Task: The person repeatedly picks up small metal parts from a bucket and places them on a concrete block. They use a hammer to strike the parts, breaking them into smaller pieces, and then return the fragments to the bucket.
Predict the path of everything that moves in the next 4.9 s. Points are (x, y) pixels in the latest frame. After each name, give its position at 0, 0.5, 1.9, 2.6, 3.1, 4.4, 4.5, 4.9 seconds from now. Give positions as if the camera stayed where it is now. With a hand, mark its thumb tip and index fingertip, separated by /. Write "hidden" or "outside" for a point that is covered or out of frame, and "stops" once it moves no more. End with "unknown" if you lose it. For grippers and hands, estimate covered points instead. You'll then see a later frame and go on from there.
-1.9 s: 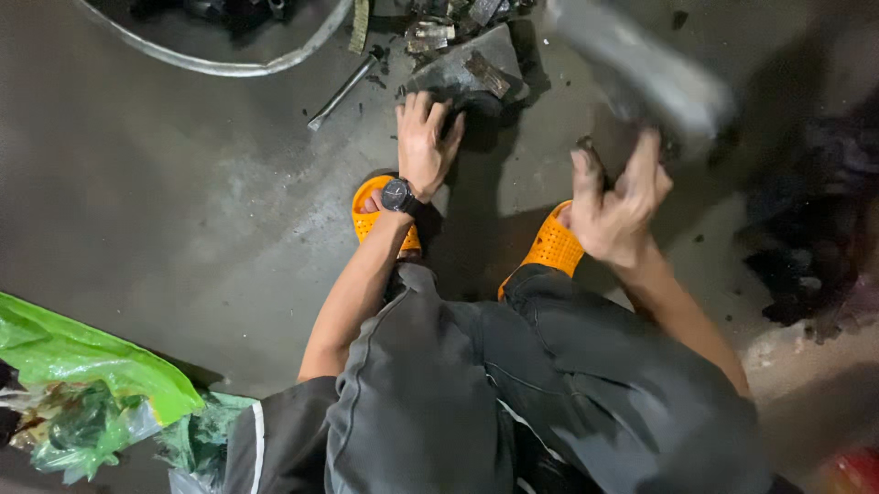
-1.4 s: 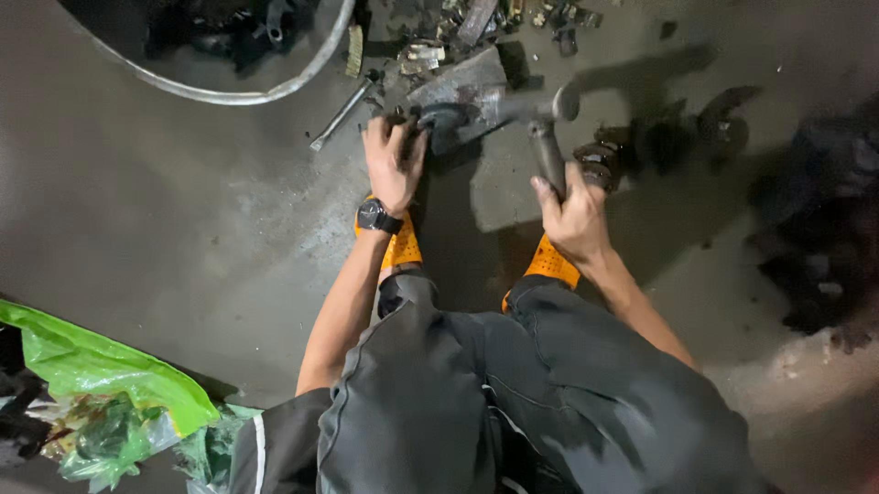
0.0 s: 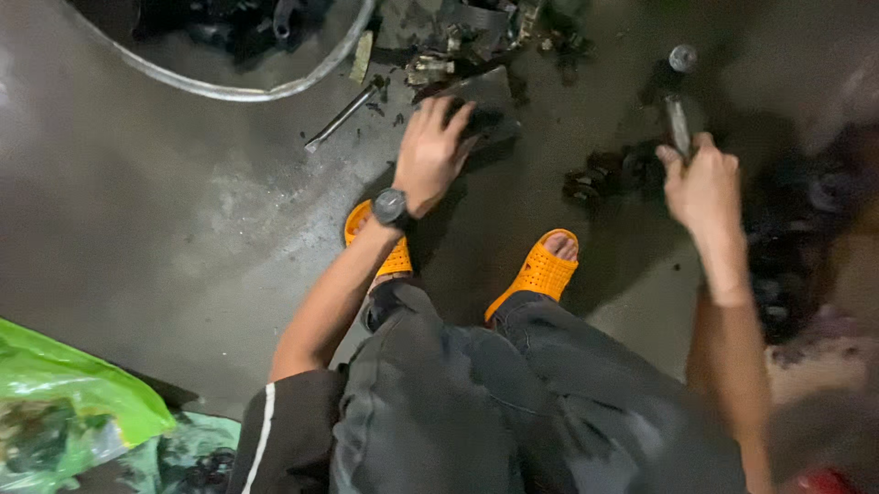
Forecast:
steel hammer: (677, 89) (635, 62) outside (551, 21) (481, 5) (517, 1) (547, 3) outside
thin steel chisel: (343, 115) (355, 99) (443, 90) (455, 97) (452, 89) (444, 86) (447, 84) (452, 86)
left hand: (462, 132)/(460, 103) (334, 132)/(337, 133) (450, 105)/(453, 86) (450, 127)/(460, 91) (469, 107)/(461, 99) (438, 118)/(445, 84) (440, 124)/(445, 83) (445, 109)/(453, 82)
right hand: (664, 150)/(685, 160) (653, 87)/(677, 96) (580, 30)/outside (558, 68)/(595, 68) (512, 54)/(485, 2) (557, 20)/(554, 34) outside/(558, 44) (513, 45)/(518, 20)

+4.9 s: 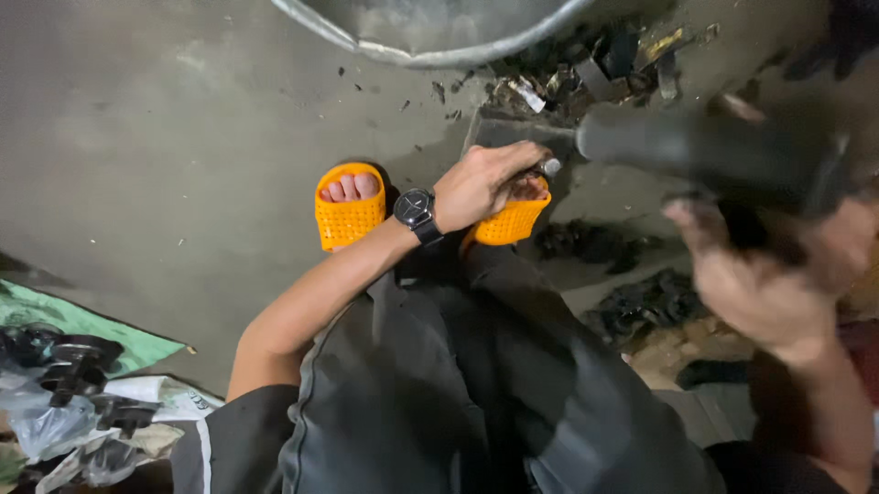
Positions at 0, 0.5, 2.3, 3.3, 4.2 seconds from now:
steel hammer: (711, 158) (598, 194) (713, 168) (622, 212) (662, 194)
thin steel chisel: (548, 167) (532, 171) (555, 152) (560, 152) hidden
left hand: (521, 169)/(548, 160) (507, 170)/(535, 153) (513, 171)/(551, 147) (527, 169)/(575, 155) (539, 177)/(574, 157)
right hand: (645, 224)/(656, 195) (601, 227)/(612, 197) (673, 223)/(687, 187) (623, 238)/(641, 187) (663, 235)/(680, 199)

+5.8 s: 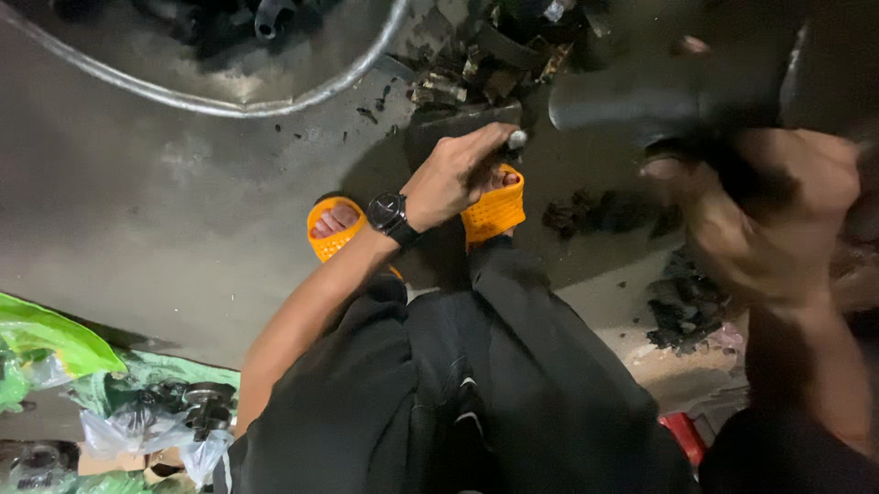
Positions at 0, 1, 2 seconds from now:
steel hammer: (687, 96) (600, 145) (683, 129)
left hand: (513, 175)/(516, 131) (513, 163)/(530, 146) (491, 152)/(530, 134)
right hand: (660, 153)/(686, 93) (606, 189)/(610, 161) (667, 181)/(670, 176)

